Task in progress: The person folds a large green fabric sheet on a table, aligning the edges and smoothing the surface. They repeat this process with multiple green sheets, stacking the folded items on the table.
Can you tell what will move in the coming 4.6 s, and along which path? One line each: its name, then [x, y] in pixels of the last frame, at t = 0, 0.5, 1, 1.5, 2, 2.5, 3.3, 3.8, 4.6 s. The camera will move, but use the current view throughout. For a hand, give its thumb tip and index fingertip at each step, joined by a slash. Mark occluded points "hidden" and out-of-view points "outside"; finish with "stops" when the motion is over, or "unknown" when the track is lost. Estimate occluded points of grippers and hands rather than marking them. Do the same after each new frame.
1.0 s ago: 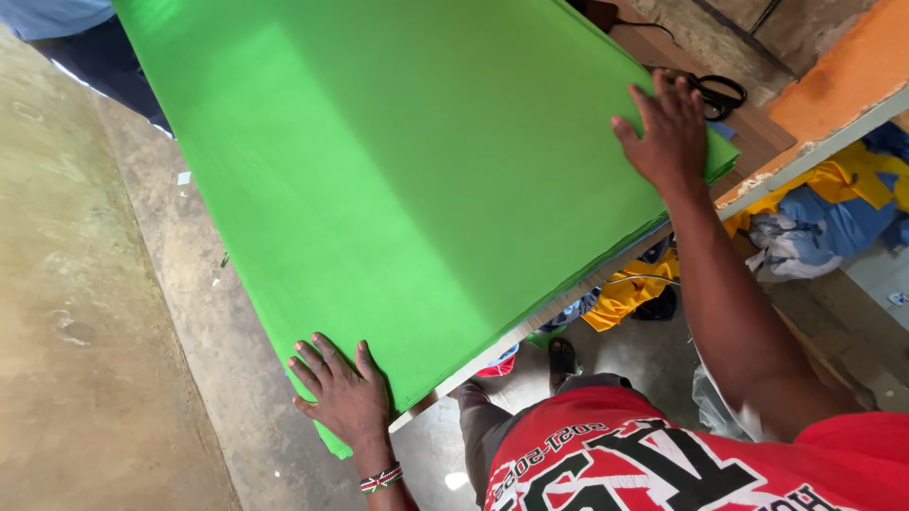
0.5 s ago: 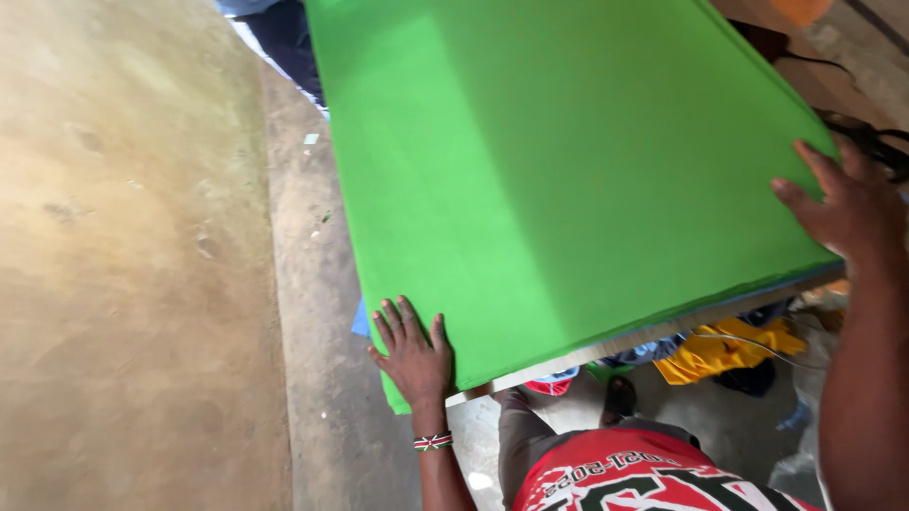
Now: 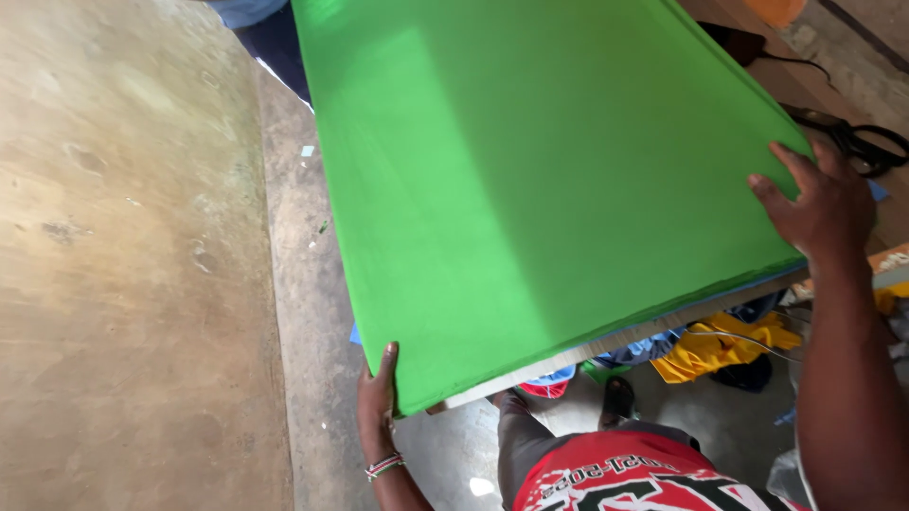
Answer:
light blue fabric strip: [876, 190] [876, 190] [876, 190] [876, 190] [876, 190] [876, 190] [876, 190] [876, 190] outside
left hand: [393, 346]/[393, 347] [390, 347]/[394, 346] [384, 348]/[371, 339] [433, 293]/[390, 271] [448, 298]/[408, 273] [450, 296]/[410, 272] [665, 230]/[639, 186] [841, 170]/[824, 164] [860, 158]/[839, 168]
right hand: [756, 180]/[778, 145] [755, 180]/[774, 147] [755, 183]/[775, 147] [751, 183]/[770, 146] [754, 182]/[773, 147] [765, 176]/[781, 145] [826, 137]/[827, 121] outside/[903, 178] outside

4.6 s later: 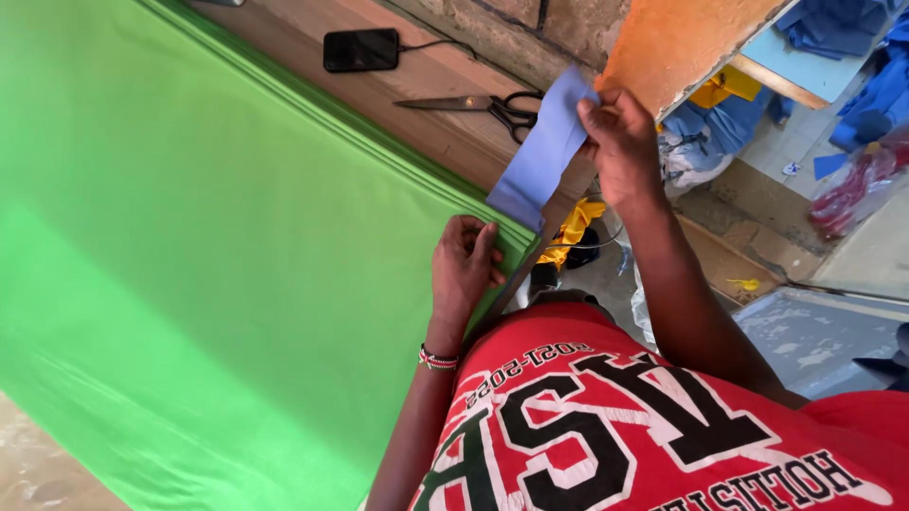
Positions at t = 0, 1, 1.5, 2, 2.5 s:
light blue fabric strip: [543, 153] [465, 247] [466, 245] [446, 281] [465, 264]
left hand: [493, 226]/[487, 235] [442, 266]/[438, 259] [457, 277]/[447, 270] [430, 294]/[434, 286] [329, 351]/[330, 338]
right hand: [580, 103]/[589, 107] [499, 258]/[497, 233] [486, 257]/[484, 236] [413, 282]/[403, 262] [394, 319]/[377, 267]

